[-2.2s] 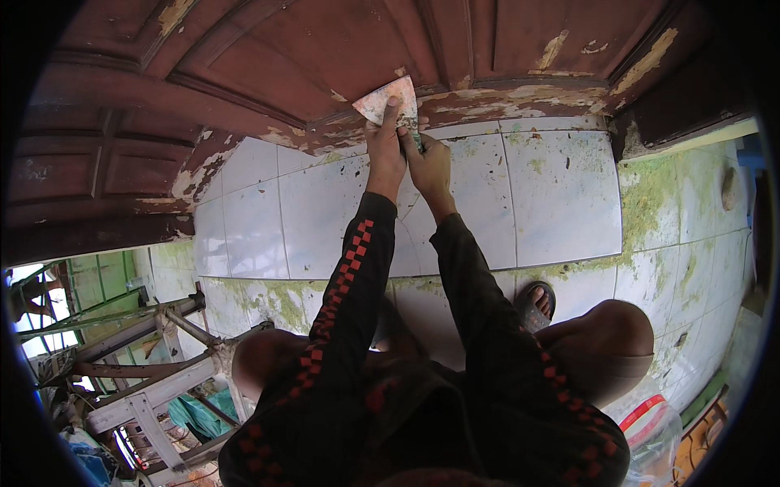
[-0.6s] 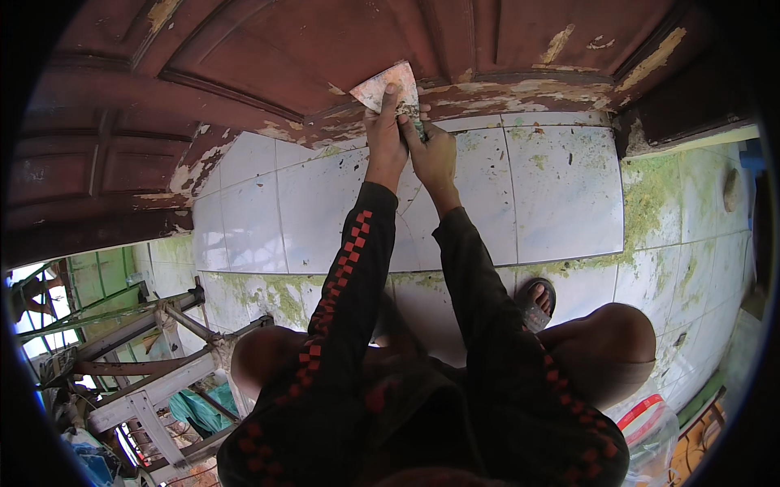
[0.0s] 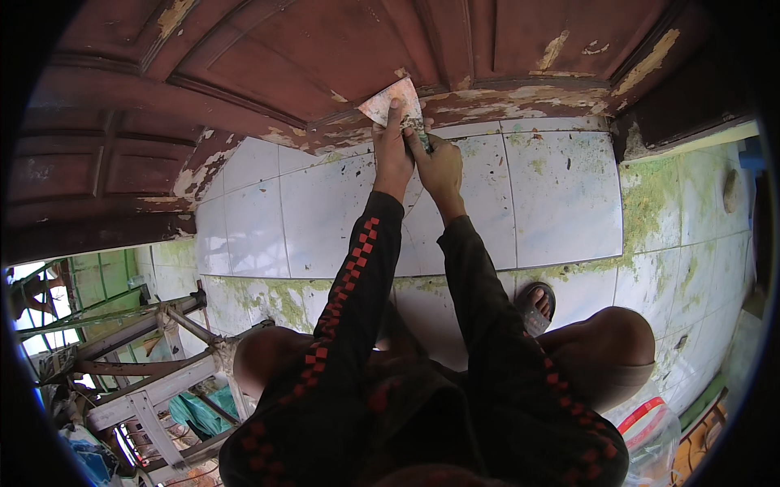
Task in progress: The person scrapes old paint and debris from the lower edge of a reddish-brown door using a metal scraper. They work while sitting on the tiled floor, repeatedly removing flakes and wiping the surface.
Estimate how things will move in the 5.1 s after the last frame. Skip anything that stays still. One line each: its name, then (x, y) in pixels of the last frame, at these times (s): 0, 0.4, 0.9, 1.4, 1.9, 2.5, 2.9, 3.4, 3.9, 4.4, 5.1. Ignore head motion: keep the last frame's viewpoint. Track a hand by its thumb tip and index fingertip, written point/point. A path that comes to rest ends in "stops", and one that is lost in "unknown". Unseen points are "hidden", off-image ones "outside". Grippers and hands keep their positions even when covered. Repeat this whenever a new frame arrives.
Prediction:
metal scraper with green handle: (400, 110) (399, 115) (402, 111) (395, 102) (391, 99) (391, 101) (392, 96) (394, 104) (389, 91) (397, 102) (391, 97)
left hand: (392, 99)/(404, 97) (394, 103)/(404, 102) (394, 99)/(407, 98) (388, 91)/(399, 88) (385, 87)/(396, 87) (387, 90)/(398, 89) (387, 87)/(398, 90) (387, 90)/(399, 90) (383, 80)/(396, 83) (391, 91)/(403, 91) (386, 90)/(396, 89)
right hand: (404, 130)/(417, 148) (403, 133)/(415, 153) (404, 130)/(414, 150) (399, 121)/(411, 142) (397, 122)/(409, 141) (398, 123)/(408, 146) (397, 121)/(408, 143) (397, 122)/(410, 147) (394, 118)/(406, 135) (402, 121)/(412, 143) (399, 124)/(411, 146)

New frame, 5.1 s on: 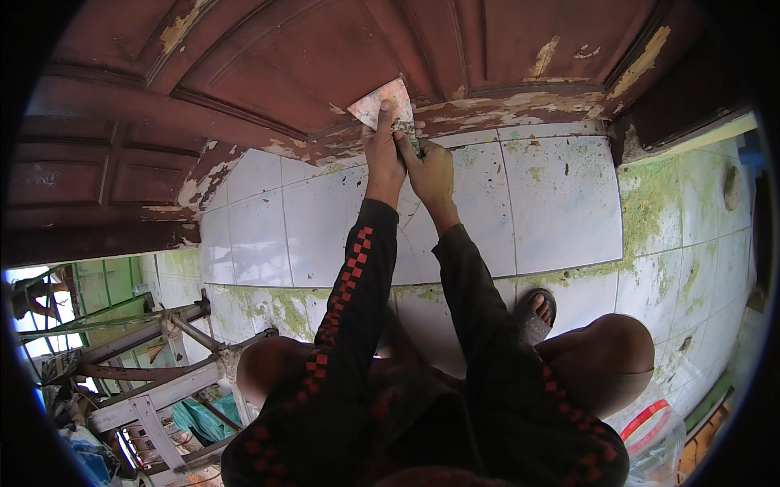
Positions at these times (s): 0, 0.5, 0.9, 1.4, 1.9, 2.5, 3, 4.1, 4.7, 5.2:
metal scraper with green handle: (390, 111) (392, 130) (389, 122) (393, 131) (413, 155) hidden (649, 262) (476, 139) (456, 128) (461, 134)
left hand: (384, 104)/(394, 103) (386, 120)/(394, 119) (384, 117)/(393, 115) (382, 120)/(390, 119) (371, 147)/(415, 145) (595, 338)/(590, 284) (517, 330)/(529, 262) (426, 158)/(406, 123) (381, 172)/(355, 144) (383, 170)/(362, 143)
right hand: (398, 137)/(410, 159) (396, 147)/(406, 165) (396, 145)/(407, 164) (396, 147)/(405, 165) (403, 178)/(414, 178) unknown

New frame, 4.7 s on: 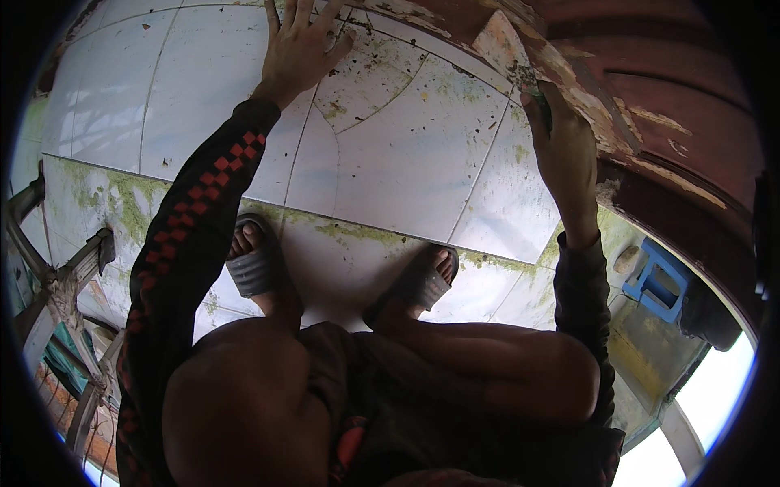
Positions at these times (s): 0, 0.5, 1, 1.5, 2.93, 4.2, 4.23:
metal scraper with green handle: (512, 61) (504, 67) (473, 45) (456, 51) (328, 15) (411, 6) (409, 4)
left hand: (347, 34)/outside (355, 33)/outside (348, 34)/outside (355, 36)/outside (345, 2)/(357, 3) outside outside
right hand: (527, 97)/(533, 90) (512, 100)/(518, 94) (488, 82)/(495, 72) (468, 80)/(475, 77) (328, 46)/(317, 46) (438, 53)/(436, 11) (438, 53)/(436, 11)

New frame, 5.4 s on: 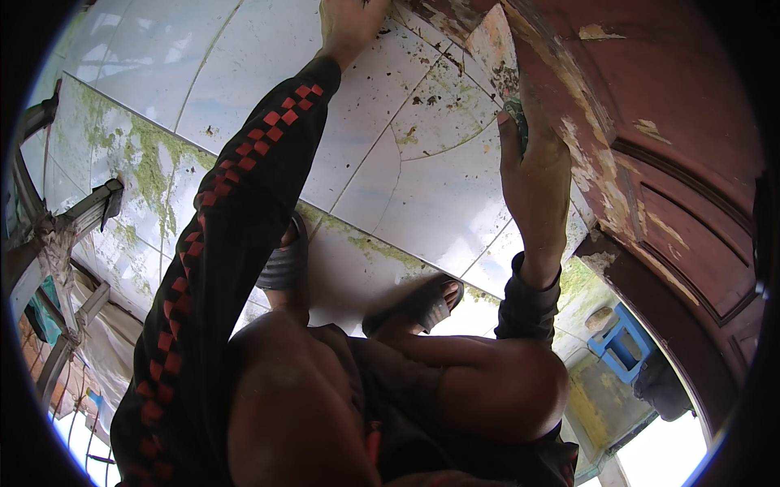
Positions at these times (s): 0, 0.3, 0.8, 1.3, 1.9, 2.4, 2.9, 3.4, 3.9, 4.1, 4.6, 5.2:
metal scraper with green handle: (500, 63) (501, 59) (517, 74) (506, 70) (504, 68) (487, 49) (481, 38) (502, 71) (515, 80) (503, 69) (515, 77) (512, 81)
right hand: (512, 119)/(525, 78) (507, 116)/(524, 77) (509, 120)/(532, 90) (509, 115)/(525, 76) (506, 106)/(519, 67) (494, 95)/(511, 53) (491, 87)/(505, 43) (502, 119)/(524, 91) (515, 124)/(534, 93) (504, 117)/(522, 84) (509, 121)/(526, 86) (510, 124)/(528, 89)

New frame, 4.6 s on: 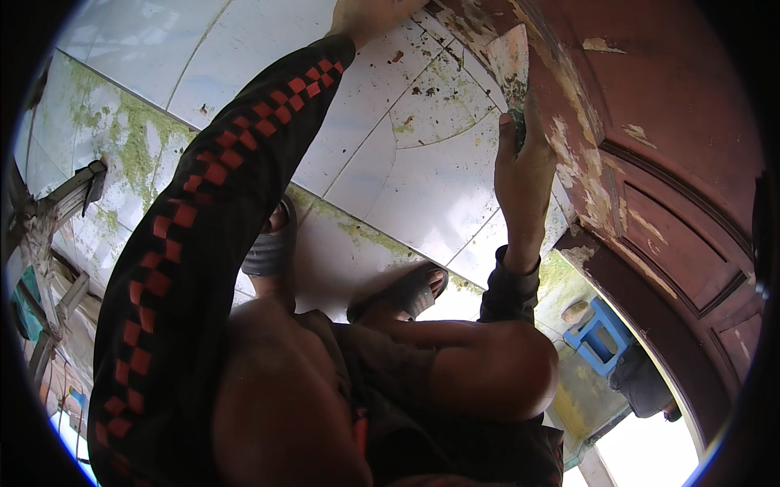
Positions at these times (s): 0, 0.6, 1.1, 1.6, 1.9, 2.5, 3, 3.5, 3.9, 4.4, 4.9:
metal scraper with green handle: (513, 74) (510, 77) (499, 64) (499, 62) (498, 58) (497, 56) (496, 52) (493, 49) (482, 41) stops
right hand: (505, 115)/(523, 83) (505, 117)/(524, 86) (500, 110)/(520, 78) (503, 110)/(523, 77) (501, 105)/(520, 72) (503, 103)/(522, 69) (498, 98)/(514, 62) (493, 93)/(511, 57) (486, 85)/(506, 47) stops

